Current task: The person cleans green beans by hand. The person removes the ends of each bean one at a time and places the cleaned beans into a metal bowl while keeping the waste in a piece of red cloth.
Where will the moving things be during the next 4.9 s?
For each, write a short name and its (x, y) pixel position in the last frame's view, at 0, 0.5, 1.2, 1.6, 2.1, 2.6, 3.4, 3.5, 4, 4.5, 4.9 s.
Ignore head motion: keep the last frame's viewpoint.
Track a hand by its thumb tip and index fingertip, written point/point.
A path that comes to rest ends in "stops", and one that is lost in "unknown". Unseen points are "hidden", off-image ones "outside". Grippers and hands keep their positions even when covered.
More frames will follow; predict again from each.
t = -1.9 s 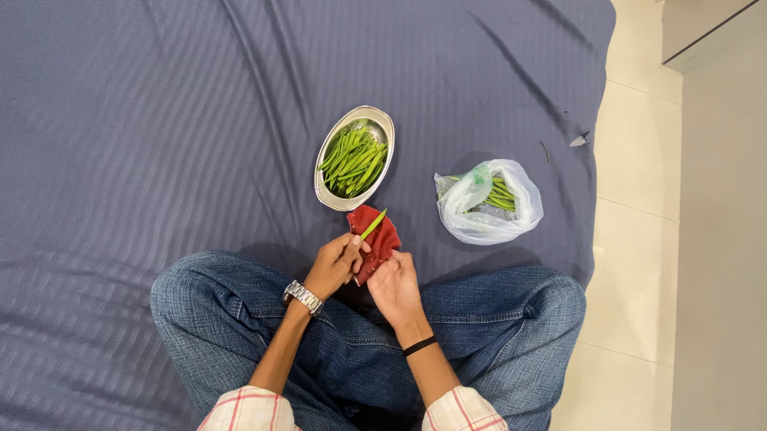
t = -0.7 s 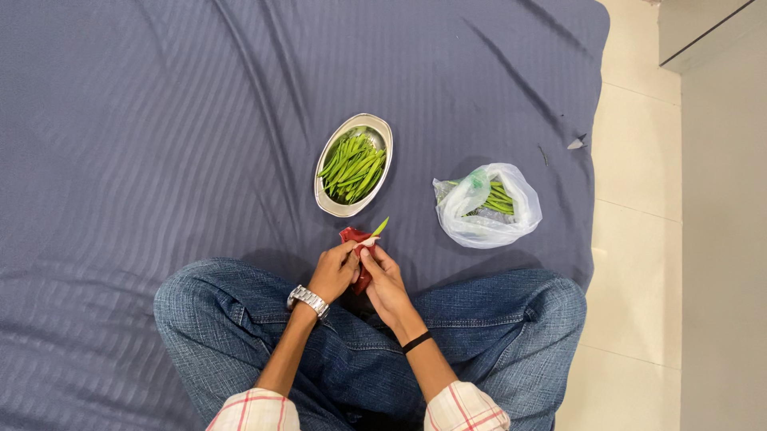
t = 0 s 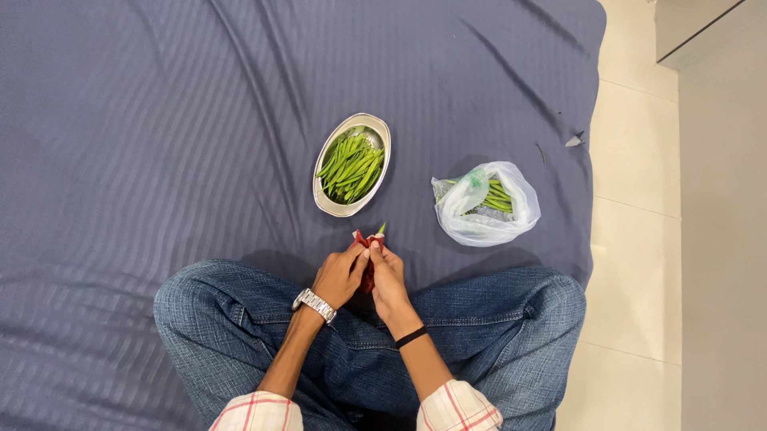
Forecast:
red cloth: (366, 256) (368, 253) (377, 245) (377, 244) (413, 233) (377, 237) (363, 253) (363, 257) (366, 262) (368, 261) (374, 264)
green bean: (380, 231) (380, 234) (377, 246) (378, 249) (388, 243) (380, 235) (368, 240) (366, 241) (359, 244) stops
left hand: (367, 249)/(366, 254) (370, 253)/(369, 258) (373, 254)/(371, 258) (372, 256)/(373, 254) (374, 258)/(373, 263) (370, 251)/(370, 257) (354, 242)/(351, 236) (354, 242)/(353, 234) (356, 244)/(356, 242) (347, 236)/(348, 238) (348, 233)/(346, 235)
right hand: (375, 241)/(356, 238) (379, 240)/(362, 240) (387, 234)/(369, 229) (391, 231)/(375, 226) (431, 226)/(418, 215) (402, 222)/(377, 219) (366, 238)/(356, 244) (363, 242)/(353, 247) (361, 248)/(360, 254) (369, 247)/(370, 262) (375, 250)/(372, 261)

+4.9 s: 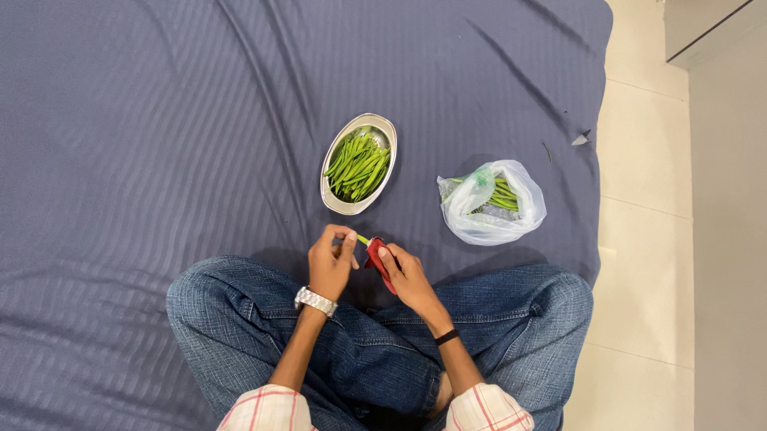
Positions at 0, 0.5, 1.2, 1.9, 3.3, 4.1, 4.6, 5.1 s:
red cloth: (380, 262) (392, 261) (390, 263) (378, 246) (400, 256) (400, 249) (403, 237) (419, 230)
green bean: (362, 239) (375, 245) (376, 237) (391, 227) (389, 262) (390, 259) (395, 243) (403, 242)
left hand: (354, 232)/(353, 234) (367, 248)/(364, 248) (364, 243)/(361, 241) (377, 251)/(371, 246) (383, 270)/(377, 266) (392, 268)/(381, 261) (391, 252)/(382, 252) (387, 255)/(381, 254)
right hand: (381, 248)/(378, 260) (395, 247)/(389, 258) (406, 248)/(386, 244) (382, 244)/(370, 237) (410, 240)/(394, 240) (408, 234)/(393, 233) (414, 223)/(401, 224) (432, 217)/(416, 210)

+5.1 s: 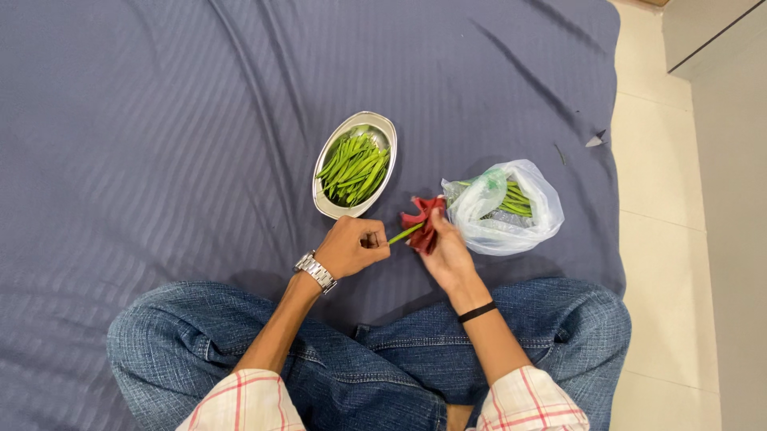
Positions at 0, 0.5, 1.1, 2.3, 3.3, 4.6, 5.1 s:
red cloth: (423, 224) (411, 234) (391, 252) (409, 238) (416, 234) (403, 239) (401, 238)
green bean: (405, 233) (401, 214) (404, 213) (395, 235) hidden hidden hidden
left hand: (387, 249)/(380, 248) (387, 234)/(385, 238) (389, 244)/(381, 245) (388, 248)/(376, 248) (343, 204)/(334, 207) (517, 242)/(521, 230) (505, 221)/(507, 202)
right hand: (437, 208)/(419, 202) (429, 218)/(409, 211) (393, 237)/(380, 232) (413, 220)/(399, 223) (422, 218)/(410, 220) (407, 223)/(399, 223) (404, 222)/(397, 225)

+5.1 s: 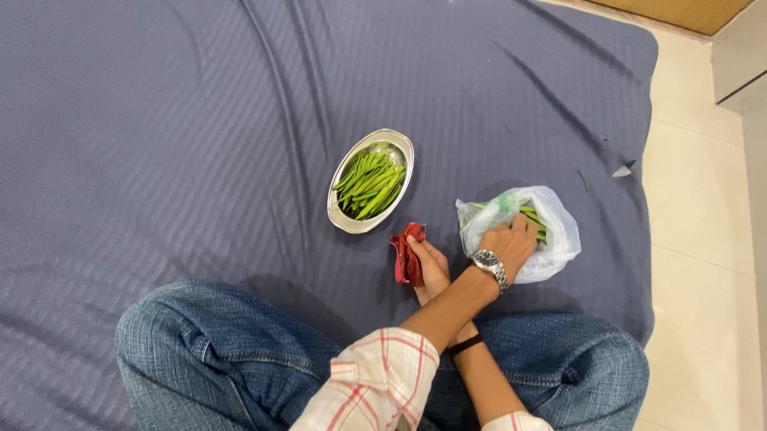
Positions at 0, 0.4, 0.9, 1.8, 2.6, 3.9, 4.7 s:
red cloth: (407, 254) (406, 258) (406, 257) (399, 237) (393, 257) (399, 255) (408, 252)
green bean: hidden hidden hidden (485, 217) (399, 228) (406, 224) (403, 239)
left hand: (517, 245)/(521, 226) (511, 244)/(518, 227) (535, 249)/(526, 239) (476, 238)/(473, 224) (386, 235)/(385, 233) (390, 245)/(388, 250) (395, 258)/(386, 260)
right hand: (412, 238)/(404, 241) (411, 240)/(403, 244) (410, 240)/(400, 243) (429, 242)/(414, 239) (396, 242)/(384, 240) (397, 242)/(388, 247) (413, 235)/(400, 242)

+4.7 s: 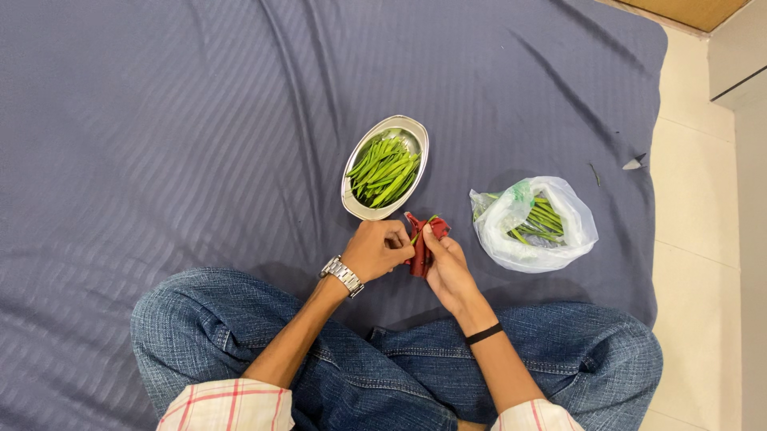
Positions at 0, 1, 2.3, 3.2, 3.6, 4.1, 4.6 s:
red cloth: (424, 243) (444, 232) (416, 234) (411, 239) (415, 237) (421, 235) (429, 234)
green bean: (422, 230) (423, 234) (413, 211) (419, 214) (424, 221) (420, 228) (419, 240)
left hand: (414, 249)/(404, 251) (410, 250)/(400, 253) (404, 235)/(397, 231) (403, 246)/(397, 243) (403, 245)/(400, 244) (407, 249)/(401, 248) (411, 260)/(402, 259)
right hand: (430, 226)/(416, 233) (457, 216)/(441, 220) (428, 241)/(410, 218) (416, 242)/(402, 233) (417, 241)/(403, 230) (426, 231)/(411, 229) (438, 234)/(422, 222)

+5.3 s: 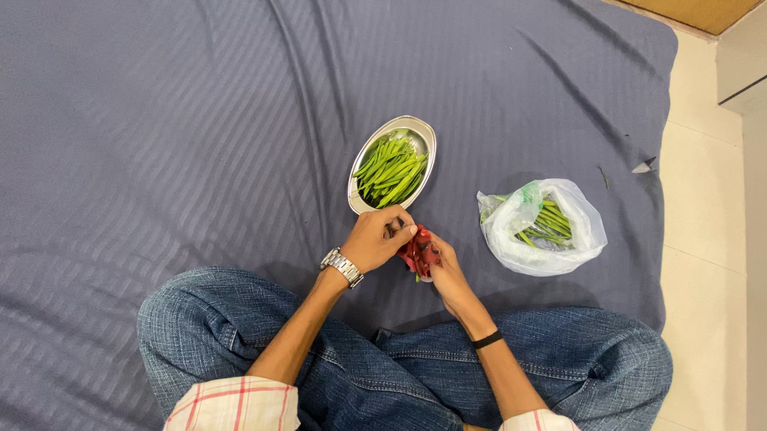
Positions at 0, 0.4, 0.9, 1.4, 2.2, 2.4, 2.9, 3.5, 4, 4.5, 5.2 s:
red cloth: (419, 253) (418, 253) (419, 249) (418, 250) (432, 241) (436, 239) (421, 241) (425, 240) (421, 242) (436, 239) (463, 231)
green bean: (417, 239) (417, 238) (412, 227) (401, 216) (417, 225) (419, 223) (420, 216) (433, 216) (435, 213) (434, 229) (435, 239)
left hand: (416, 228)/(411, 228) (417, 227)/(413, 229) (408, 218)/(408, 223) (386, 194)/(387, 199) (408, 217)/(399, 219) (404, 217)/(397, 221) (405, 211)/(402, 211) (410, 235)/(413, 226) (407, 235)/(411, 226) (419, 247)/(408, 234) (415, 250)/(403, 241)
right hand: (419, 248)/(406, 233) (420, 252)/(407, 232) (425, 257)/(408, 235) (418, 243)/(403, 237) (436, 239)/(420, 227) (444, 232)/(426, 227) (428, 240)/(415, 227) (419, 243)/(412, 227) (415, 244)/(407, 234) (437, 239)/(426, 235) (467, 228)/(460, 217)

